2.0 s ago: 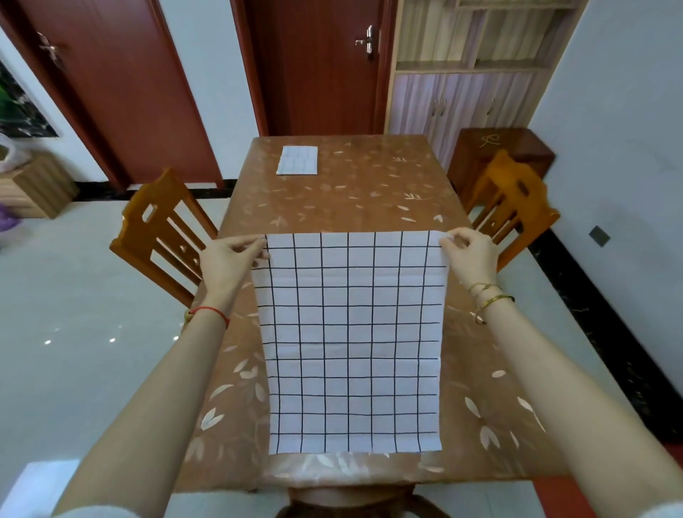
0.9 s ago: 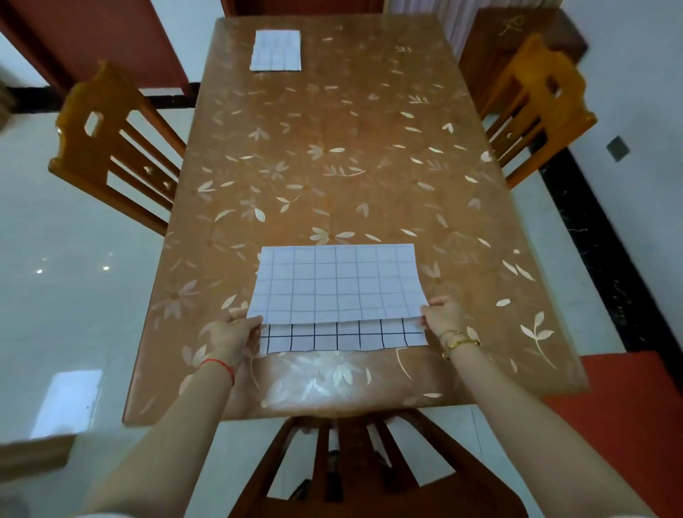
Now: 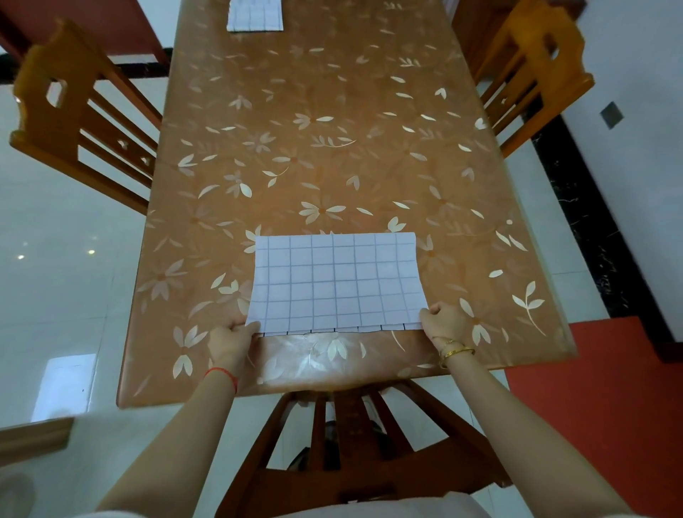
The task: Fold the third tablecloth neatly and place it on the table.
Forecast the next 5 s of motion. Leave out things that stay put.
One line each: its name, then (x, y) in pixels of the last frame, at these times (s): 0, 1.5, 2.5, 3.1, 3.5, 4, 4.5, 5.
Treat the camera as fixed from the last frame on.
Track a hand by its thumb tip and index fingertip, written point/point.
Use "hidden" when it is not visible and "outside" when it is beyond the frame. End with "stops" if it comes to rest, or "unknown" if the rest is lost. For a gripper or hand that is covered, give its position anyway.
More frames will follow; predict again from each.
white grid-patterned tablecloth: (337, 284) (333, 290) (332, 288) (337, 289) (336, 288) (336, 288) (335, 286) (356, 284)
left hand: (257, 323)/(249, 326) (273, 274)/(278, 254) (274, 266)/(274, 243) (274, 269)/(271, 246) (275, 289)/(251, 286) (276, 289)/(266, 291) (295, 277)/(252, 224) (340, 280)/(314, 228)
right hand: (429, 314)/(428, 323) (334, 268)/(332, 251) (338, 258)/(341, 238) (394, 255)/(400, 238) (340, 266)/(338, 251) (342, 267)/(336, 253) (339, 257)/(338, 241) (361, 260)/(346, 274)

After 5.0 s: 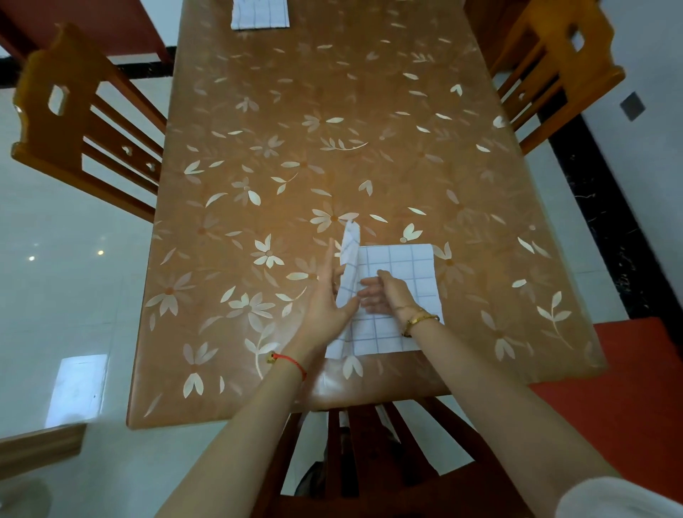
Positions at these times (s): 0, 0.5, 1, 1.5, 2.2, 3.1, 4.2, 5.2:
white grid-patterned tablecloth: (374, 299) (396, 301) (399, 298) (404, 300) (371, 330) stops
left hand: (357, 298)/(329, 243) (393, 305)/(381, 267) (360, 328)/(369, 304) (365, 311)/(354, 299) (331, 337)/(324, 332) (336, 304)/(337, 273) (337, 306)/(328, 274) (332, 397)/(328, 375)
right hand: (377, 273)/(361, 287) (407, 286)/(416, 300) (428, 282)/(432, 294) (429, 282)/(445, 289) (410, 310)/(415, 317) (358, 297)/(355, 269) (346, 293)/(340, 271) (346, 295)/(339, 274)

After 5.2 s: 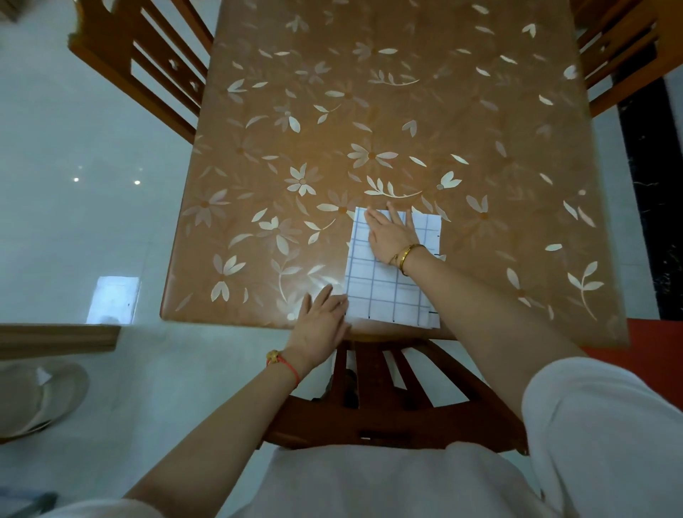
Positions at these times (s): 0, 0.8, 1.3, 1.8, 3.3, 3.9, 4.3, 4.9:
left hand: (346, 321)/(345, 303) (343, 256)/(343, 246) (355, 225)/(348, 212) (357, 227)/(352, 214) (339, 253)/(350, 248) (344, 264)/(325, 257) (345, 274)/(337, 270) (334, 282)/(341, 249)
right hand: (373, 230)/(368, 211) (452, 238)/(453, 249) (435, 225)/(439, 226) (432, 222)/(436, 220) (438, 236)/(433, 235) (423, 258)/(426, 246) (425, 255)/(436, 241) (433, 269)/(435, 257)

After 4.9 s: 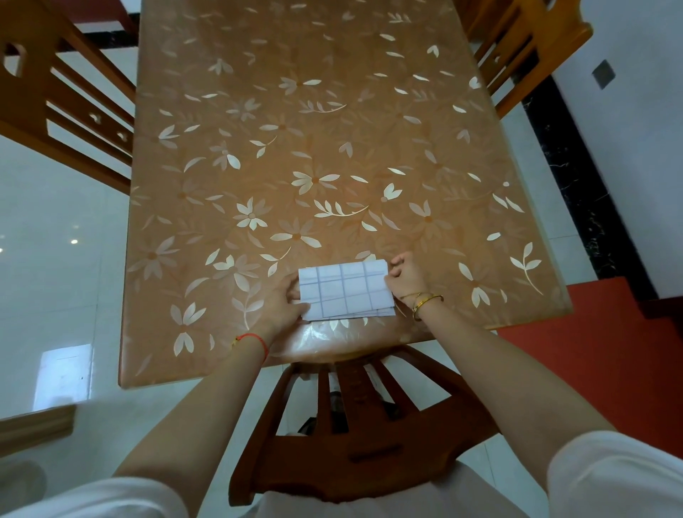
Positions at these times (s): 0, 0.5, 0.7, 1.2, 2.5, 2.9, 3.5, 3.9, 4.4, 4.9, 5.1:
white grid-patterned tablecloth: (345, 290) (344, 291) (342, 290) (338, 292) (344, 291) (345, 294) (340, 294) (338, 292) (339, 297) (333, 303) (344, 313)
left hand: (301, 310)/(302, 275) (304, 303)/(293, 273) (307, 297)/(302, 264) (304, 302)/(307, 267) (298, 340)/(306, 320) (301, 336)/(307, 313) (298, 310)/(298, 281) (297, 312)/(295, 283) (302, 311)/(297, 283) (306, 271)/(308, 276) (317, 273)/(319, 281)
right hand: (393, 278)/(392, 266) (388, 279)/(387, 262) (379, 269)/(374, 259) (334, 288)/(329, 264) (336, 327)/(330, 314) (384, 323)/(377, 319) (332, 279)/(321, 266) (323, 282)/(315, 269) (338, 272)/(337, 269) (335, 280)/(334, 278) (329, 278)/(332, 288)

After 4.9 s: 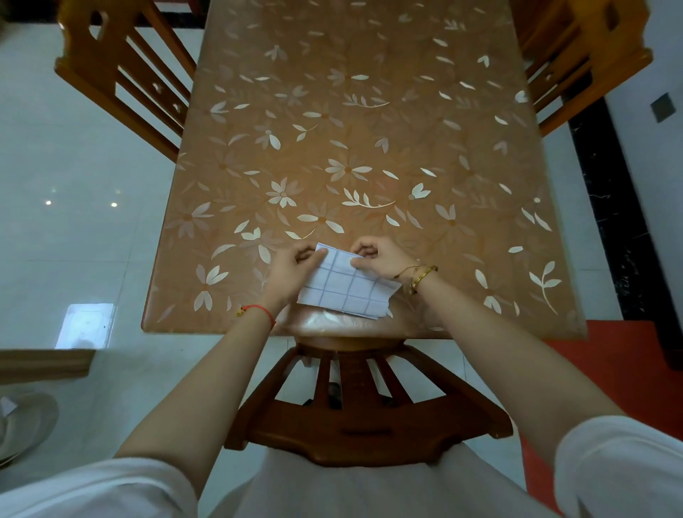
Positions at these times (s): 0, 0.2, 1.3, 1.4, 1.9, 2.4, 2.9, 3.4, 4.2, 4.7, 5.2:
white grid-patterned tablecloth: (347, 284) (356, 292) (405, 354) (404, 381) outside outside outside outside outside outside outside
left hand: (327, 249)/(328, 254) (337, 250)/(338, 258) (347, 328)/(358, 330) (347, 364)/(357, 345) (391, 482)/(404, 443) outside outside outside outside outside outside
right hand: (352, 263)/(351, 260) (347, 257)/(349, 268) (467, 349)/(466, 358) (473, 387)/(470, 395) outside outside outside outside outside outside outside

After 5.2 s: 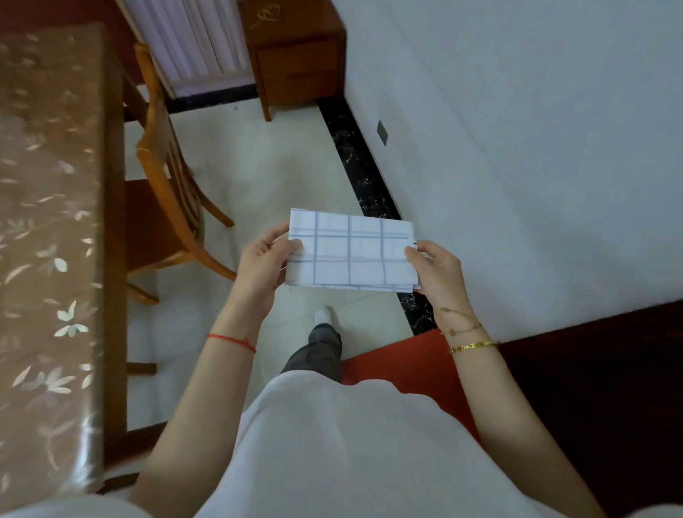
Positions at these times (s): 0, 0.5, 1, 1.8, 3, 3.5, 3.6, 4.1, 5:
white grid-patterned tablecloth: (351, 251) (321, 122) (301, 52) outside outside outside outside outside outside
left hand: (297, 243)/(303, 222) (279, 118)/(282, 108) (265, 48)/(270, 40) outside outside outside outside outside outside
right hand: (406, 250)/(403, 257) (366, 119)/(363, 119) (337, 45)/(335, 55) outside outside outside outside outside outside

